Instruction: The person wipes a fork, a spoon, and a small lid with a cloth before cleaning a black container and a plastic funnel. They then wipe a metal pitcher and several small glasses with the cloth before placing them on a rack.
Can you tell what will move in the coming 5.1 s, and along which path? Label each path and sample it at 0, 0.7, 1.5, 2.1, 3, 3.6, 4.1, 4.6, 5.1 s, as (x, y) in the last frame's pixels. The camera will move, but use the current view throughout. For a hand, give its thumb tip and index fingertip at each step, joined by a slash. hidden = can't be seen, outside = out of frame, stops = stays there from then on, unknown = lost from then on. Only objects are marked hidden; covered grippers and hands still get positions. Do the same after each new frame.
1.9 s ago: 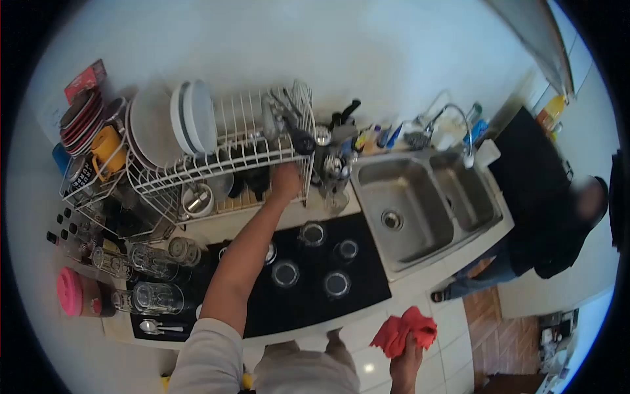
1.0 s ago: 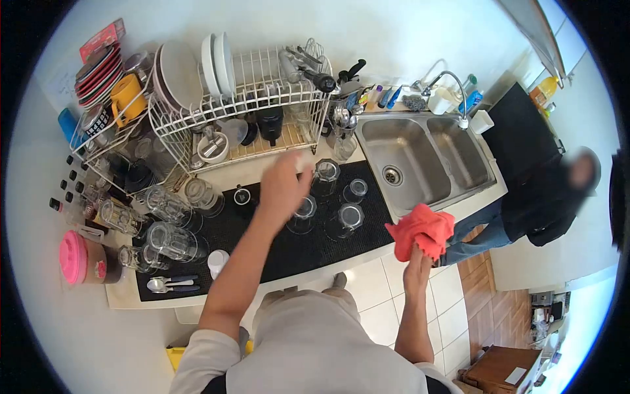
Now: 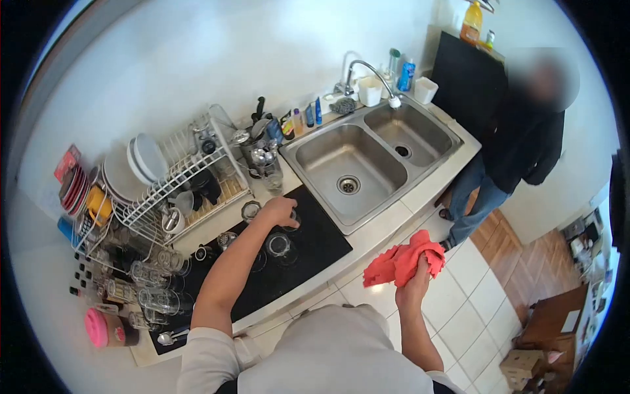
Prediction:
red cloth: (406, 261) (369, 217) (400, 245) (366, 266) (396, 251) (391, 268) (392, 252) (407, 245) (364, 274)
small clear glass: (291, 219) (348, 233) (376, 268) (394, 261) (391, 255) (381, 263) (390, 264) (350, 258) (357, 259)
left hand: (296, 224)/(292, 208) (348, 242)/(344, 232) (394, 287)/(376, 258) (401, 275)/(384, 248) (398, 272)/(375, 244) (397, 274)/(364, 241) (404, 276)/(374, 238) (358, 270)/(340, 236) (375, 269)/(365, 249)
right hand: (425, 256)/(417, 246) (355, 245)/(353, 231) (389, 260)/(387, 248) (397, 241)/(375, 241) (397, 273)/(390, 243) (402, 240)/(376, 240) (411, 238)/(385, 233) (433, 228)/(415, 220) (369, 273)/(366, 244)

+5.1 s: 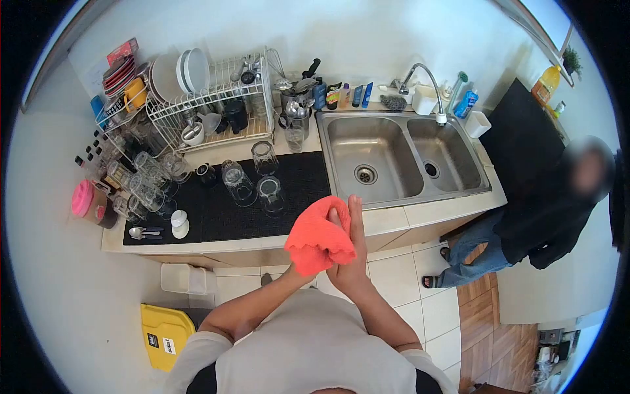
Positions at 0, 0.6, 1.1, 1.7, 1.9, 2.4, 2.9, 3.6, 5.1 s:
red cloth: (319, 236) (358, 237) (351, 250) (355, 234) (352, 236) (372, 225) (391, 224) (392, 218) (352, 243)
small clear glass: (321, 221) (329, 227) (338, 231) (342, 225) (349, 222) (347, 227) (355, 236) (359, 229) (373, 235)
left hand: (334, 241)/(335, 218) (325, 235)/(335, 214) (334, 243)/(343, 216) (333, 230)/(334, 205) (341, 238)/(337, 207) (337, 230)/(343, 212) (354, 244)/(351, 219) (347, 247)/(345, 224) (329, 263)/(330, 225)
right hand: (325, 239)/(334, 208) (374, 229)/(369, 220) (362, 227)/(362, 219) (342, 238)/(345, 218) (367, 229)/(356, 214) (374, 224)/(368, 221) (384, 219)/(385, 212) (403, 214)/(403, 205) (378, 226)/(355, 220)

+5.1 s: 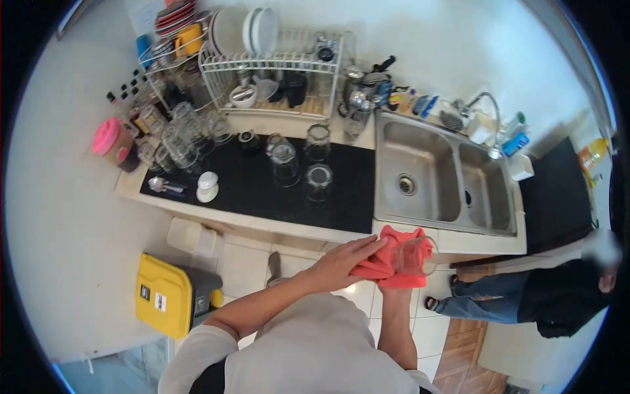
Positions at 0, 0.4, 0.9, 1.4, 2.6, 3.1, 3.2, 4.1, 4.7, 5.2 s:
red cloth: (392, 258) (316, 257) (253, 247) (256, 257) (273, 256) (278, 237) (287, 228) (390, 204) (396, 227) (354, 234)
small clear glass: (414, 256) (328, 260) (213, 204) (214, 156) (240, 176) (239, 176) (245, 176) (220, 155) stops
left hand: (368, 275)/(382, 238) (312, 283)/(306, 232) (217, 209)/(221, 195) (217, 162)/(210, 145) (243, 189)/(239, 162) (244, 188)/(232, 163) (249, 187)/(235, 166) (252, 170)/(231, 164) (295, 172)/(272, 155) (277, 164)/(261, 147)
right hand: (421, 248)/(401, 236) (336, 234)/(315, 233) (267, 228)/(260, 225) (283, 245)/(273, 234) (304, 254)/(290, 234) (299, 220)/(298, 207) (313, 209)/(308, 197) (422, 192)/(405, 177) (430, 216)/(414, 200) (392, 229)/(380, 209)

